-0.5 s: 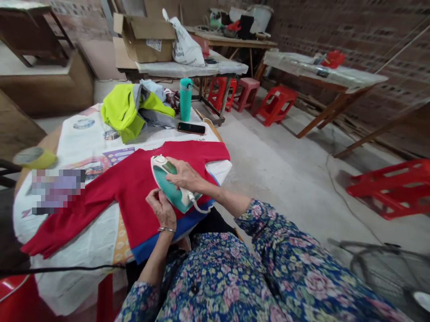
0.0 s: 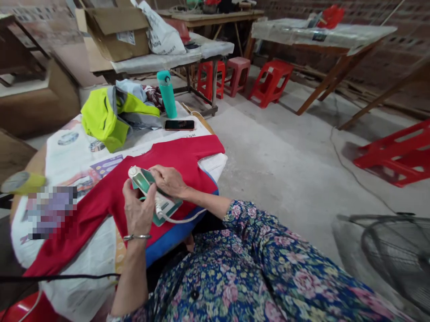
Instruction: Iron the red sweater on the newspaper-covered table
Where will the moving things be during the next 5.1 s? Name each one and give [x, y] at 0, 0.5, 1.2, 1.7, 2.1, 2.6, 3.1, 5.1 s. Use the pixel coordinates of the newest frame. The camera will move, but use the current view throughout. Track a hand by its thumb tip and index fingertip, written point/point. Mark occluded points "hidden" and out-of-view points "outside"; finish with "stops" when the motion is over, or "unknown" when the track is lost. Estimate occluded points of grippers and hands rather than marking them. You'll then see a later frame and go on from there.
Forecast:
teal and white steam iron: [153, 194] [148, 178] [135, 186] [148, 192] [151, 169] [119, 200] hidden hidden
left hand: [154, 184]/[135, 177] [147, 167]/[122, 158] [131, 172]/[118, 169] [149, 185]/[138, 173] [154, 163]/[150, 153] [117, 185]/[96, 183] unknown
right hand: [149, 170]/[144, 172] [171, 178]/[165, 176] [163, 188]/[156, 180] [169, 180]/[164, 170] [176, 179]/[169, 168] [170, 178]/[166, 168] [172, 179]/[162, 172] [174, 177]/[168, 167]

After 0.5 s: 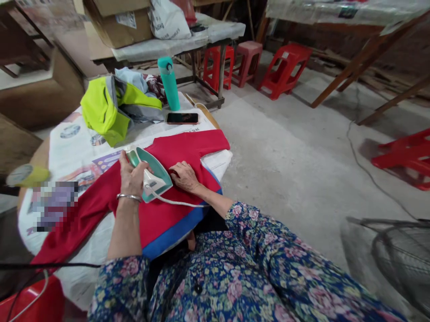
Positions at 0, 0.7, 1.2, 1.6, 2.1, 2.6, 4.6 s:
teal and white steam iron: [149, 174] [135, 182] [148, 189] [152, 165] [119, 196] hidden hidden
left hand: [148, 162]/[123, 152] [131, 167]/[119, 164] [148, 182]/[138, 168] [154, 159]/[150, 148] [117, 181]/[96, 179] unknown
right hand: [173, 174]/[167, 171] [165, 184]/[158, 175] [171, 175]/[166, 165] [178, 174]/[172, 163] [172, 174]/[168, 163] [174, 175]/[164, 167] [176, 172]/[170, 162]

